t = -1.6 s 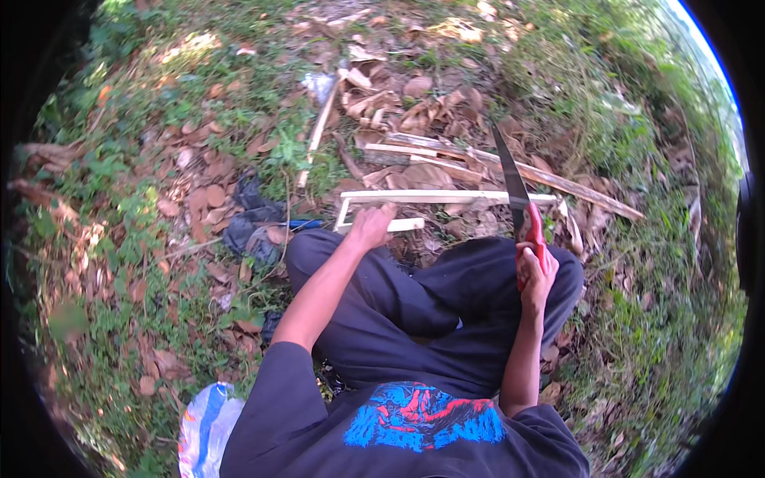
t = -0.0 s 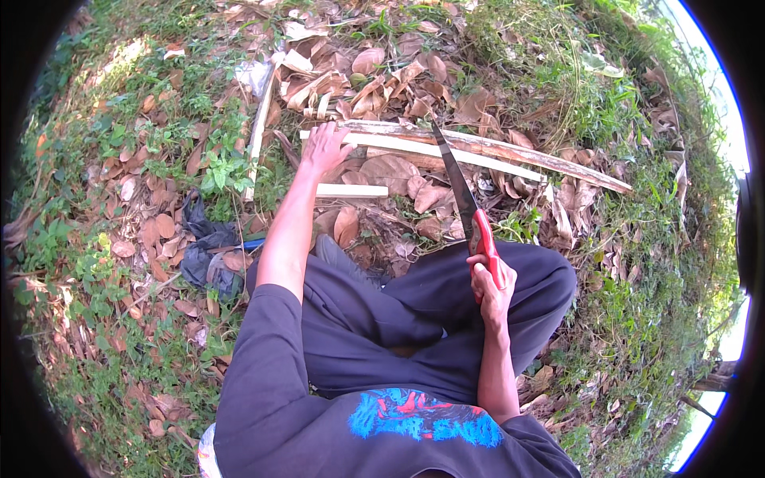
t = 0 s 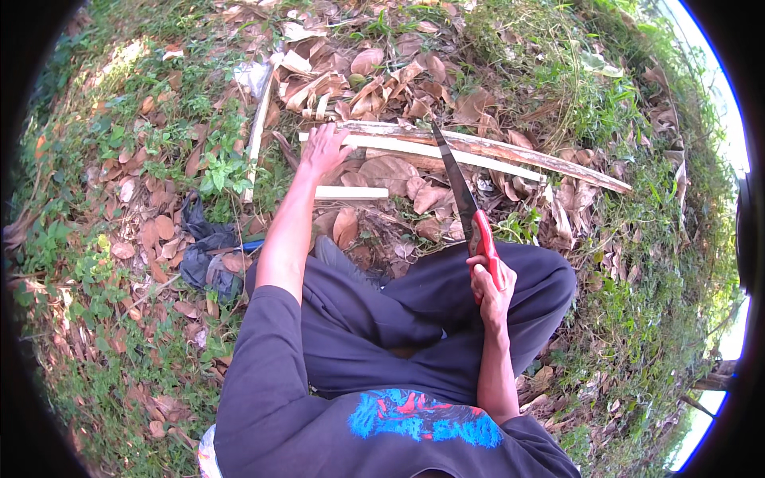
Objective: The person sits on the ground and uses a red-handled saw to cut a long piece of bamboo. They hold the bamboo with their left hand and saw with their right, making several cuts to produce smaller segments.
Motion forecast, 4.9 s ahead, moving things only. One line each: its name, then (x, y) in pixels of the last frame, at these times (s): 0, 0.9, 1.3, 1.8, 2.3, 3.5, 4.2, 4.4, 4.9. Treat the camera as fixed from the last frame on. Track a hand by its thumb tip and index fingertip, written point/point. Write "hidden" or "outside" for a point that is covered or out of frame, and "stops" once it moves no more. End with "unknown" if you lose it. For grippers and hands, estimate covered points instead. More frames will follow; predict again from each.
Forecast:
red-handled hand saw: (473, 215) (495, 216) (504, 218) (532, 226) (556, 232) (540, 225) (531, 217) (528, 218) (532, 226)
pale U-shaped wooden frame with one long arm: (400, 146) (430, 191) (430, 191) (430, 191) (430, 191) (414, 172) (396, 176) stops
flat wooden slat with bark on one side: (412, 159) (412, 159) (415, 165) (471, 169) (478, 226) (456, 212) stops
short pale wood piece: (349, 139) (349, 139) (348, 150) (363, 159) (405, 211) (432, 191) stops
left hand: (351, 147)/(346, 131) (377, 158)/(379, 135) (369, 169)/(375, 137) (370, 191)/(359, 166) (417, 231)/(409, 198) (374, 191)/(371, 169) (313, 147)/(312, 120) (326, 158)/(326, 132) (333, 189)/(332, 180)
right hand: (478, 266)/(471, 260) (494, 271)/(486, 263) (500, 274)/(490, 265) (520, 284)/(511, 272) (535, 290)/(528, 276) (525, 281)/(518, 270) (522, 278)/(514, 265) stops

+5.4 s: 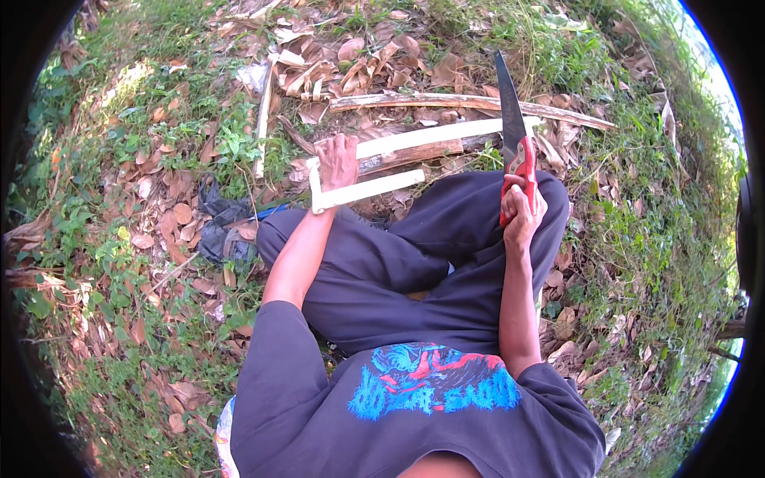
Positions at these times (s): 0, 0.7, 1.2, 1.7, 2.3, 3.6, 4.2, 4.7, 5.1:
red-handled hand saw: (518, 146) (512, 142) (506, 137) (503, 138) (500, 141) (469, 135) (414, 147) (409, 154) (409, 156)
pale U-shaped wooden frame with one long arm: (400, 141) (416, 154) (413, 110) (416, 117) (410, 126) (397, 118) (386, 116) (387, 118) (387, 122)
flat wooden slat with bark on one side: (409, 155) (408, 148) (426, 123) (418, 125) stops
left hand: (350, 156)/(353, 141) (374, 172)/(369, 152) (357, 130)/(353, 119) (362, 145)/(353, 116) (357, 169)/(349, 159) (375, 136)/(362, 120) (382, 130)/(364, 127) (385, 138)/(369, 115) (386, 138)/(369, 127)
right hand: (516, 186)/(509, 177) (512, 186)/(504, 176) (507, 186)/(499, 177) (503, 186)/(496, 178) (500, 188)/(492, 180) (473, 187)/(467, 182) (416, 190)/(411, 188) (413, 204)/(410, 200) (410, 202)/(404, 200)

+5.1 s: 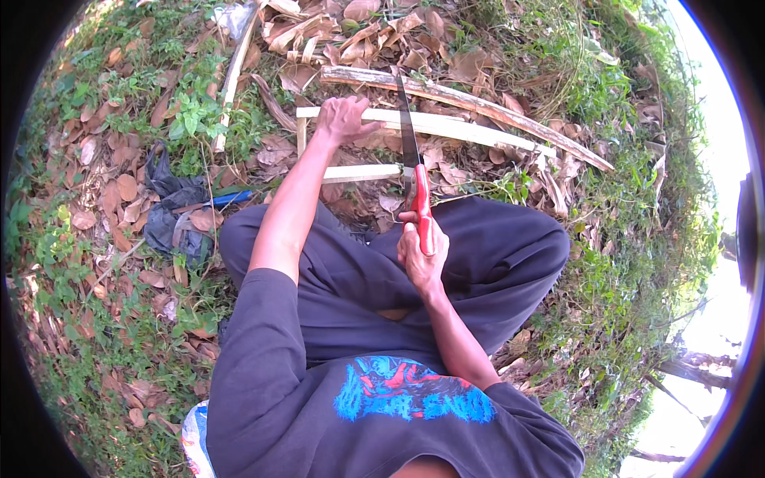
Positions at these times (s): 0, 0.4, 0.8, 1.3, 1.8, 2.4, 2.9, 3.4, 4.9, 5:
red-handled hand saw: (416, 167) (409, 167) (427, 169) (415, 166) (421, 171) (423, 176) (425, 180) (424, 189) (431, 187) (431, 187)
left hand: (382, 125)/(363, 105) (385, 123)/(376, 108) (388, 122)/(383, 106) (396, 121)/(381, 100) stops
right hand: (407, 224)/(400, 219) (395, 227)/(392, 219) (412, 228)/(408, 218) (400, 224)/(397, 216) (413, 225)/(409, 225) (423, 231)/(417, 235) (422, 237)/(416, 241) (423, 245)/(416, 249) (432, 245)/(423, 247) (433, 244)/(424, 246)

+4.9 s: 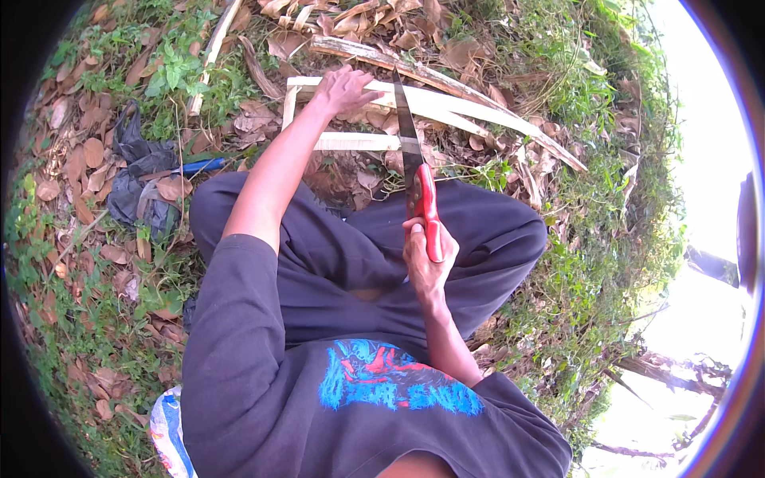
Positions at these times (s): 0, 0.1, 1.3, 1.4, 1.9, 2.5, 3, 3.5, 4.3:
red-handled hand saw: (417, 166) (417, 166) (418, 156) (417, 157) (417, 173) (421, 153) (422, 167) (425, 168) (433, 145)
right hand: (414, 224)/(404, 226) (416, 224)/(406, 225) (416, 212)/(407, 214) (415, 214)/(406, 216) (413, 233)/(404, 235) (412, 210)/(408, 209) (414, 232)/(410, 228) (419, 233)/(414, 231) (426, 200)/(423, 199)

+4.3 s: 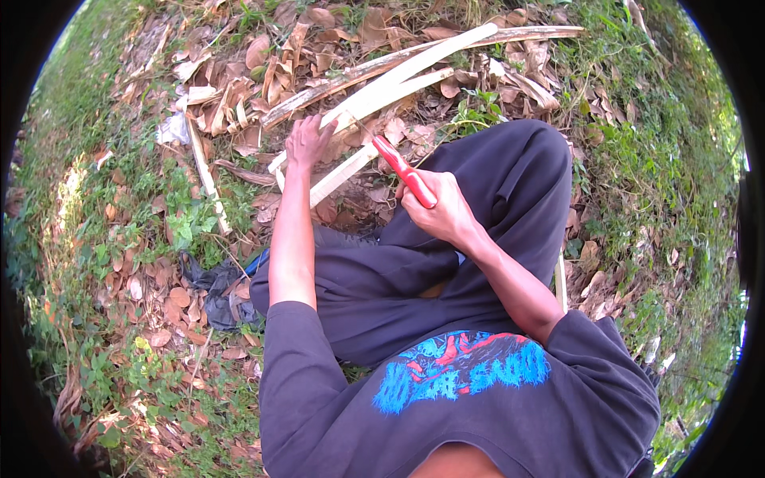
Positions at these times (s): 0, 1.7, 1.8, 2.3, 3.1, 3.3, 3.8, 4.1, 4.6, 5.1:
red-handled hand saw: (380, 143) (389, 155) (398, 167) (394, 167) (390, 159) (388, 161) (396, 172) (384, 156) (399, 172) (396, 173)
right hand: (408, 193)/(408, 193) (428, 207)/(421, 213) (433, 215)/(426, 221) (432, 218)/(423, 223) (428, 207)/(421, 213) (425, 211)/(418, 217) (429, 222)/(421, 226) (420, 204)/(413, 208) (432, 225)/(426, 229) (426, 232)/(423, 232)

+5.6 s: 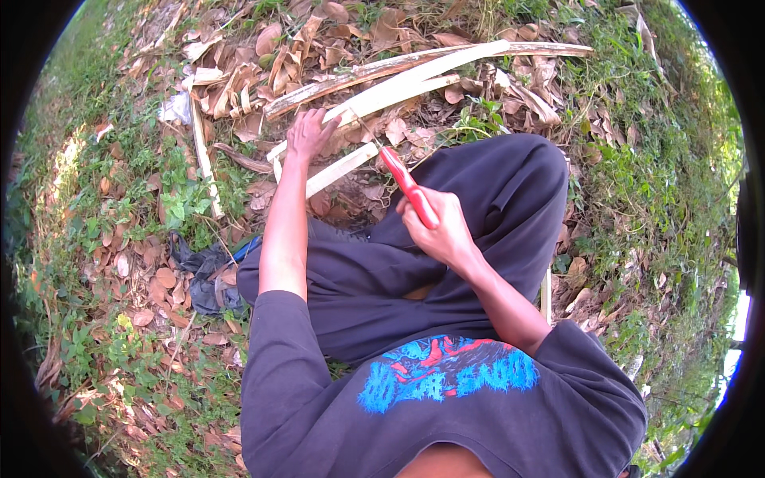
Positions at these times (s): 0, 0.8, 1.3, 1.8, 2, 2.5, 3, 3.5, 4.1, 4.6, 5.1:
red-handled hand saw: (385, 152) (386, 153) (381, 145) (389, 152) (397, 164) (376, 149) (384, 152) (398, 183) (380, 147) (384, 163) (401, 182)
right hand: (408, 208)/(406, 209) (411, 208)/(415, 215) (403, 200)/(412, 206) (418, 206)/(415, 212) (424, 218)/(420, 228) (407, 199)/(404, 207) (418, 199)/(413, 209) (424, 234)/(419, 242) (414, 196)/(411, 205) (417, 208)/(414, 217) (435, 231)/(431, 241)

